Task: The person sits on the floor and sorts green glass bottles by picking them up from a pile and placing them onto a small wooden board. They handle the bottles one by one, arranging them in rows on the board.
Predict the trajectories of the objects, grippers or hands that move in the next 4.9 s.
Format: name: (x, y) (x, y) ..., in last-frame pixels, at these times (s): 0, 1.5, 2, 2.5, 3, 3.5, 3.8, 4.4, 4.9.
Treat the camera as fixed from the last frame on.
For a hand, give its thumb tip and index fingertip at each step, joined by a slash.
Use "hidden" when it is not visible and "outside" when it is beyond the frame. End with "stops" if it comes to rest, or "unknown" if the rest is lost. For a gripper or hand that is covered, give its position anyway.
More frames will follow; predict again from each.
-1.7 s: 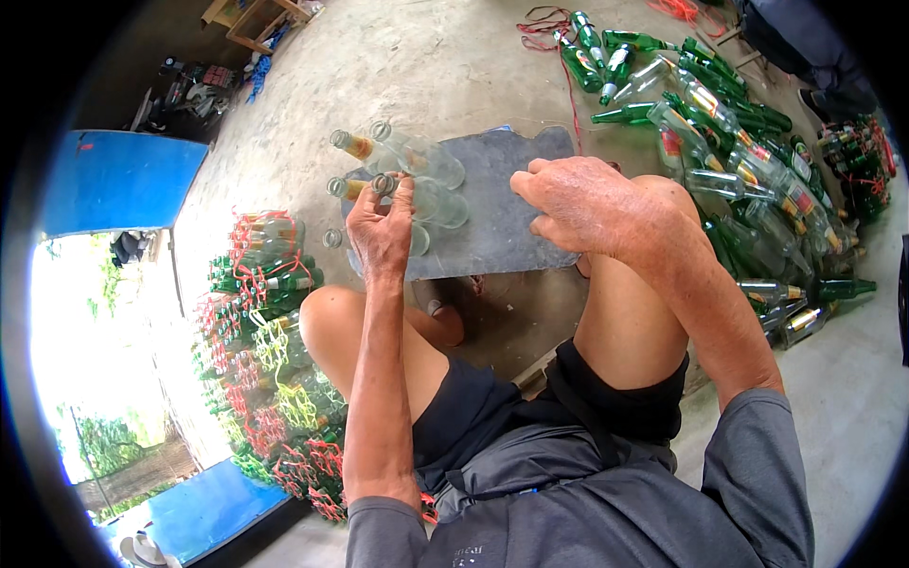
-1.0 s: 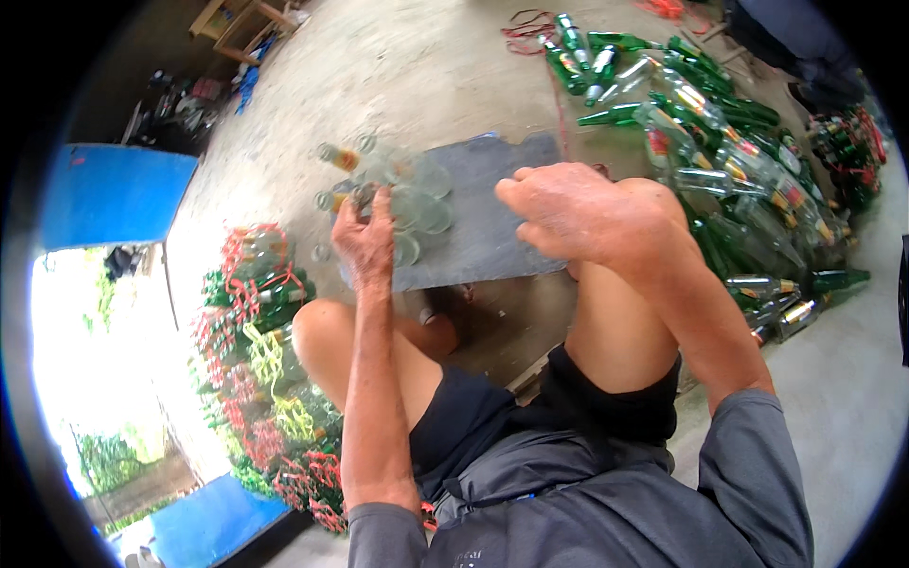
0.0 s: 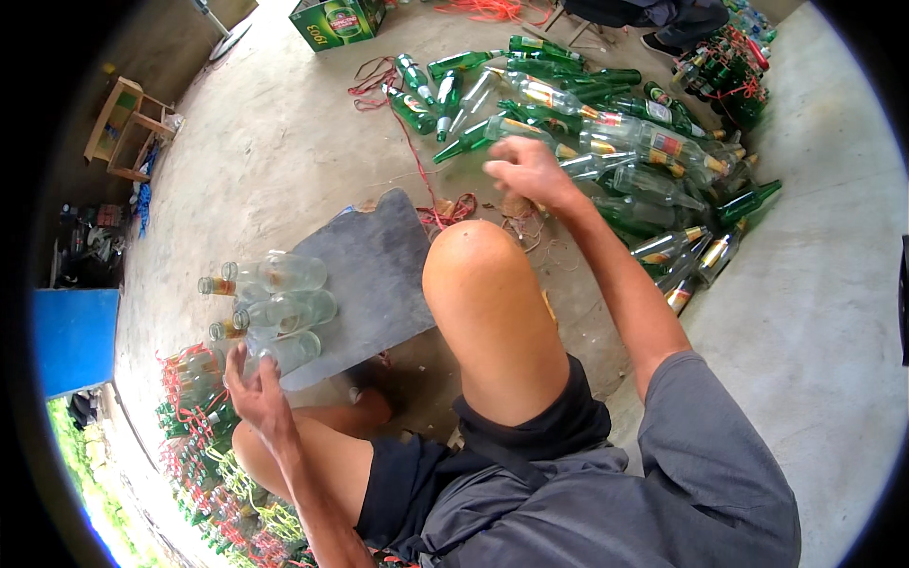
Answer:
clear unlabeled glass bottle: (589, 166) (582, 172) (578, 175) (598, 141) (487, 152) (310, 317) (285, 364) stops
left hand: (264, 355)/(240, 343) (273, 433)/(265, 420) (274, 434)/(268, 422) (277, 435)/(271, 424) (283, 426)/(275, 420) (282, 425)/(275, 419) (281, 424)/(274, 420) (282, 425)/(273, 422) (280, 431)/(271, 426)
right hand: (495, 165)/(500, 154) (631, 157)/(637, 159) (622, 155)/(626, 161) (613, 140)/(622, 141) (528, 102)/(540, 102) (282, 281)/(282, 263) (258, 355)/(254, 341) (264, 367)/(258, 356) (283, 360)/(269, 364)

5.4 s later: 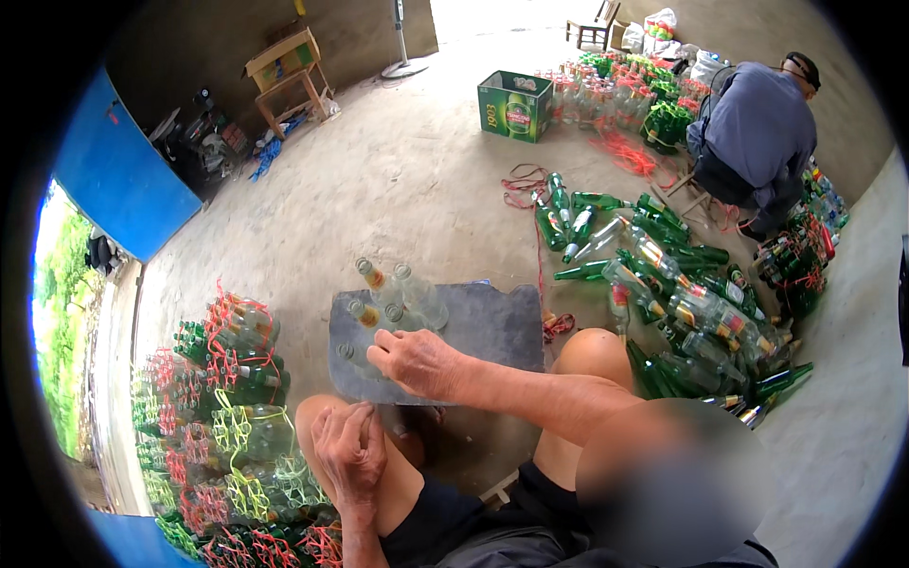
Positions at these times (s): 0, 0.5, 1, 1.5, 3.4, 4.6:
clear bottle with gold neck foil: (631, 285) (631, 285) (631, 285) (631, 285) (628, 294) (568, 261)
left hand: (371, 418)/(369, 411) (373, 418)/(371, 409) (364, 417)/(361, 409) (335, 416)/(332, 403) (335, 403)/(335, 394) (355, 409)/(353, 399)
right hand: (400, 367)/(392, 360) (397, 359)/(389, 348) (581, 255)/(580, 248) (639, 350)/(640, 347) (668, 313)/(667, 317) (604, 234)/(616, 234)

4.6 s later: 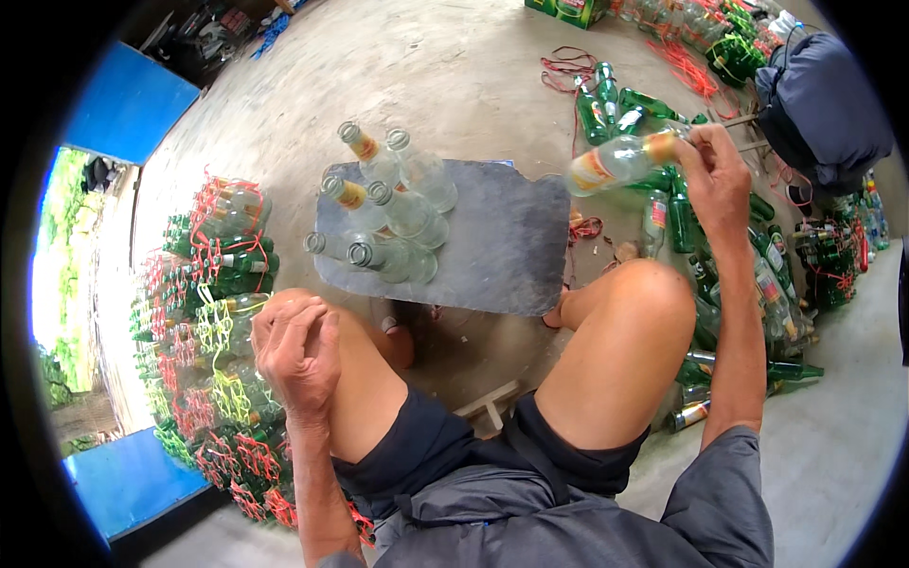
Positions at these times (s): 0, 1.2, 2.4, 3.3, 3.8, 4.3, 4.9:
clear bottle with gold neck foil: (619, 160) (468, 177) (468, 167) stops
left hand: (324, 318)/(320, 307) (324, 324)/(315, 316) (312, 321)/(310, 314) (284, 319)/(283, 309) (300, 309)/(300, 296) (311, 312)/(311, 302) (318, 319)/(313, 311)
right hand: (676, 141)/(690, 146) (470, 149)/(477, 135) (595, 109)/(591, 101) (619, 272)/(631, 275) (636, 272)/(633, 275) (646, 278)/(642, 282) (687, 218)/(690, 231)

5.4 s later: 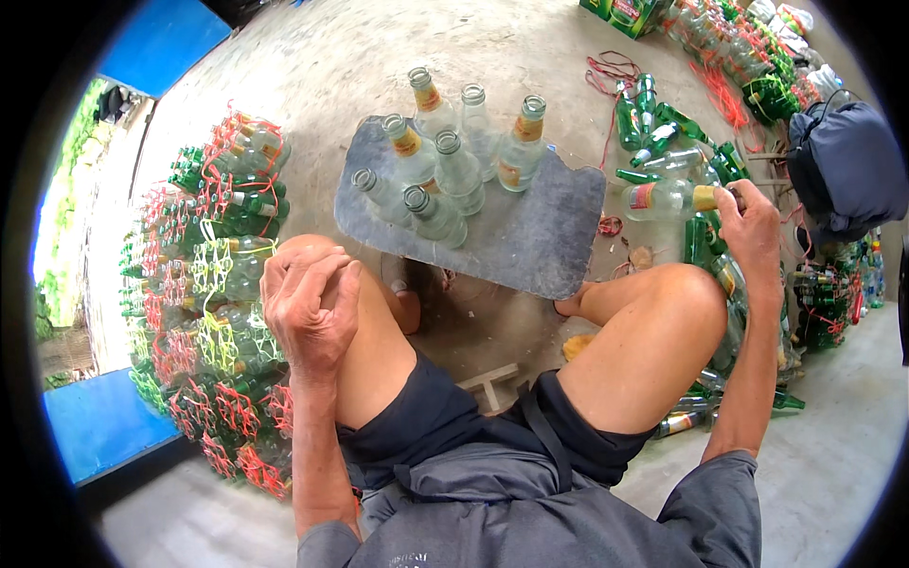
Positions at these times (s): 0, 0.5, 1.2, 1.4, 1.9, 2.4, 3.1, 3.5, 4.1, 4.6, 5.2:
clear bottle with red label and gold neck: (665, 199) (575, 195) (511, 188) (506, 189) (498, 189) (506, 189) stops
left hand: (351, 267)/(344, 259) (345, 267)/(339, 260) (350, 273)/(340, 265) (342, 272)/(339, 265) (337, 278)/(332, 269) (333, 280)/(331, 270) (337, 274)/(335, 263) (313, 298)/(315, 280) (328, 257)/(328, 236) (327, 244)/(328, 235) (338, 239)/(338, 229)
right hand: (722, 190)/(728, 198) (616, 167)/(638, 169) (528, 164)/(544, 153) (516, 164)/(534, 155) (502, 169)/(519, 153) (528, 179)/(541, 156) (645, 191)/(648, 182) (692, 196)/(691, 194) (667, 187)/(670, 179) (646, 172)/(652, 165) (647, 170)/(650, 167)

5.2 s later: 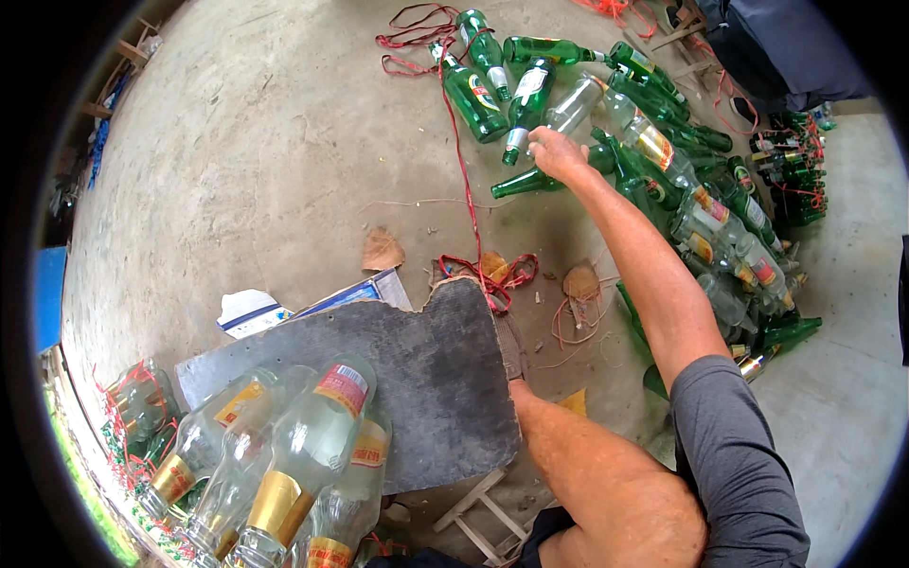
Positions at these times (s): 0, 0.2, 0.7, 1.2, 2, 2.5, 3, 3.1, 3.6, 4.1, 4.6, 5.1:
clear unlabeled glass bottle: (572, 106) (571, 106) (571, 108) (579, 107) (598, 108) (615, 144) (614, 306) (585, 376) outside outside outside (360, 563)
right hand: (530, 148)/(531, 139) (530, 149)/(532, 140) (526, 152)/(530, 145) (560, 144)/(560, 139) (617, 126)/(629, 120) (660, 175)/(667, 163) (733, 330)/(725, 303) (724, 398)/(720, 368) outside outside outside outside

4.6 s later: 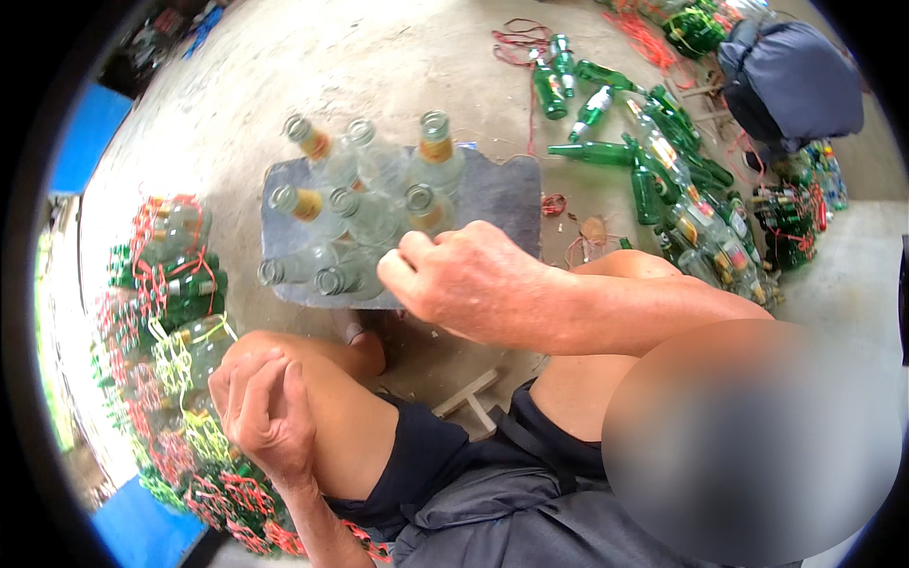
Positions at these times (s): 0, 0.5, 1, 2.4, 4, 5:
clear unlabeled glass bottle: (398, 277) (410, 274) (423, 271) stops
clear bottle with yellow label and gold neck: (668, 159) (668, 159) (668, 159) (668, 159) (667, 162) (585, 174)
left hand: (289, 370)/(282, 363) (277, 364)/(275, 357) (283, 359)/(277, 348) (273, 345)/(261, 328) (259, 353)/(256, 339) (263, 343)/(254, 327)
right hand: (431, 288)/(419, 272) (417, 290)/(407, 268) (578, 191)/(587, 184) (684, 219)/(694, 212) (698, 178)/(703, 175) (604, 168)/(615, 165)

